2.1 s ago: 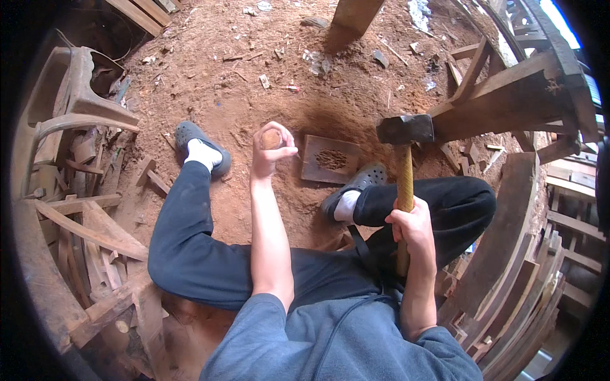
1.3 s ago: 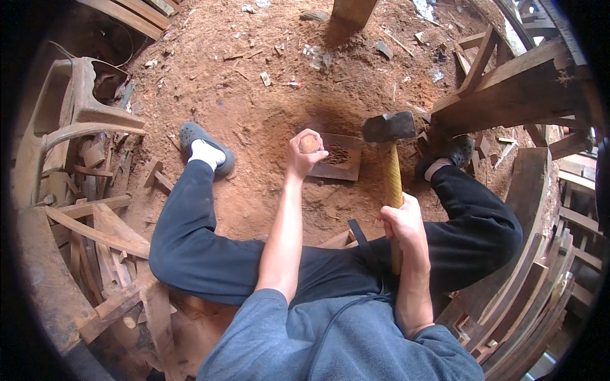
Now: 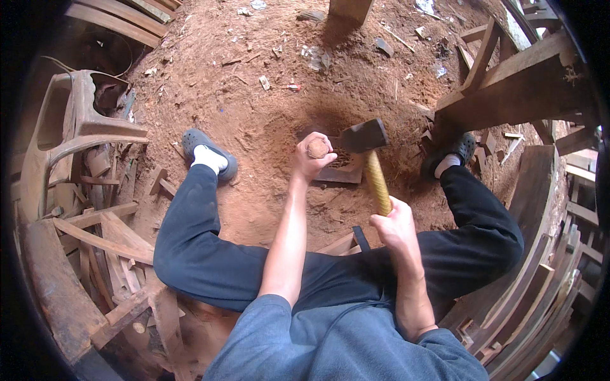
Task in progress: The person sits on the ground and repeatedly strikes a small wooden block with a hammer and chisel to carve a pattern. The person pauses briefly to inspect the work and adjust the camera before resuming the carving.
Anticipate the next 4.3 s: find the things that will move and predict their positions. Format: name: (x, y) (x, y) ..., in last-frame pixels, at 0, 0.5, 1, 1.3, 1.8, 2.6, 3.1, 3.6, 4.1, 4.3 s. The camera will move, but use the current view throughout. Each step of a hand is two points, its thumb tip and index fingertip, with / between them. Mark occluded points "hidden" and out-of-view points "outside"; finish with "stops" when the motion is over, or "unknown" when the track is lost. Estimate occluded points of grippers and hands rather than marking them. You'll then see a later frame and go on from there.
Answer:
sledge hammer with yellow handle: (372, 162) (341, 165) (350, 161) (527, 169) (387, 151) (543, 253) (566, 238) (446, 142) (423, 171) (425, 169)
wooden-handled chisel: (317, 150) (318, 151) (326, 150) (331, 150) (334, 154) (342, 153) (344, 156) (353, 155) (338, 150) (313, 145)
left hand: (334, 156)/(327, 145) (339, 159)/(336, 147) (337, 153)/(333, 142) (340, 151)/(336, 146) (343, 153)/(338, 148) (349, 152)/(344, 149) (352, 154)/(346, 151) (361, 154)/(354, 148) (356, 158)/(344, 147) (336, 152)/(326, 145)
right hand: (375, 217)/(375, 209) (360, 208)/(361, 198) (358, 205)/(361, 196) (433, 196)/(449, 195) (383, 197)/(382, 187) (473, 196)/(476, 202) (508, 201)/(509, 205) (412, 195)/(421, 195) (406, 220)/(411, 217) (407, 216)/(414, 214)

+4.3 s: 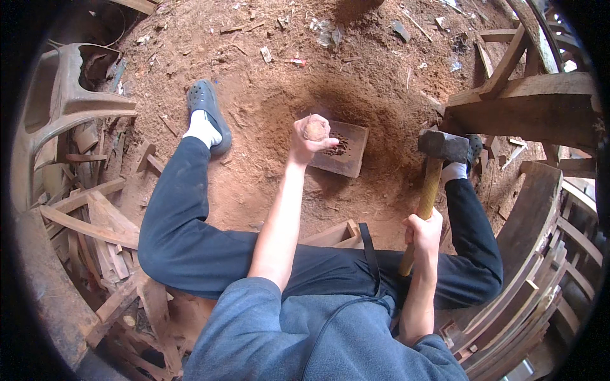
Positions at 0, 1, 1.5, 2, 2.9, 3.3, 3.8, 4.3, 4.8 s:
sledge hammer with yellow handle: (434, 171) (418, 164) (422, 170) (418, 170) (418, 173) (416, 173) (414, 171) (370, 159) (373, 159)
wooden-handled chisel: (315, 130) (369, 155) (343, 149) (376, 155) (316, 130) (328, 133) (335, 133) hidden hidden
left hand: (340, 140)/(330, 131) (373, 154)/(371, 147) (349, 150)/(350, 142) (372, 159)/(377, 146) (336, 139)/(329, 125) (344, 144)/(340, 130) (349, 144)/(346, 130) (361, 146)/(366, 134) (373, 146)/(362, 138)
right hand: (409, 218)/(415, 217) (399, 213)/(405, 211) (401, 219)/(406, 217) (399, 218)/(404, 216) (399, 219)/(404, 218) (399, 218)/(403, 218) (398, 219)/(402, 217) (383, 211)/(385, 203) (369, 211)/(380, 204)

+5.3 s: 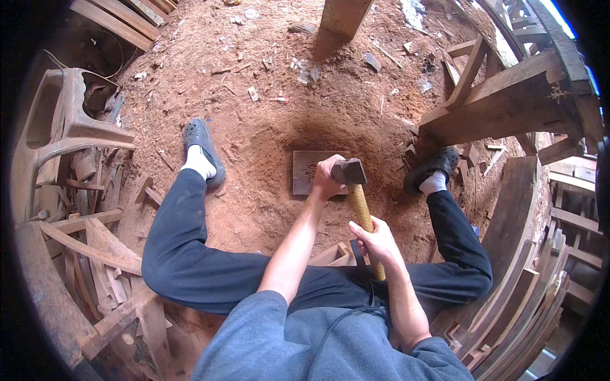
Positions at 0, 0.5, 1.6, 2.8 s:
sledge hammer with yellow handle: (356, 192) (355, 189) (535, 273) (413, 187)
left hand: (350, 173)/(346, 166) (355, 175)/(348, 166) (352, 170)/(346, 165) (368, 185)/(355, 164)
right hand: (349, 224)/(356, 232) (351, 229)/(359, 231) (463, 254)/(475, 252) (396, 234)/(400, 234)

